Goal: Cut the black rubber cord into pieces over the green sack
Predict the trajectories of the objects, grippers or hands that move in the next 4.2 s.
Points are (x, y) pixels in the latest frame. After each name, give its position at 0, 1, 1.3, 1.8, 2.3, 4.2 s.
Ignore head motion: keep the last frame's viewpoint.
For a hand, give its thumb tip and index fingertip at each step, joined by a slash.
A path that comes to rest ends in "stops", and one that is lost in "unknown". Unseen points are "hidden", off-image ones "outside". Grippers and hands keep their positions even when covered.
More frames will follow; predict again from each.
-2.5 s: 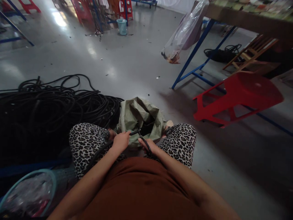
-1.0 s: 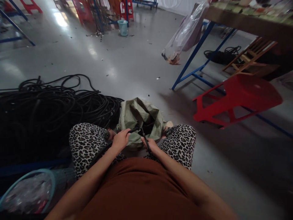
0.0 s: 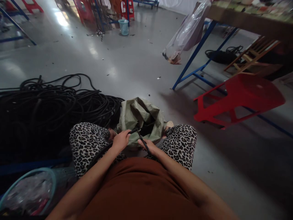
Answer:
right hand: (138, 141)/(139, 146) (138, 140)/(141, 148) (139, 139)/(142, 147) (140, 139)/(143, 148) (139, 141)/(144, 150) unknown

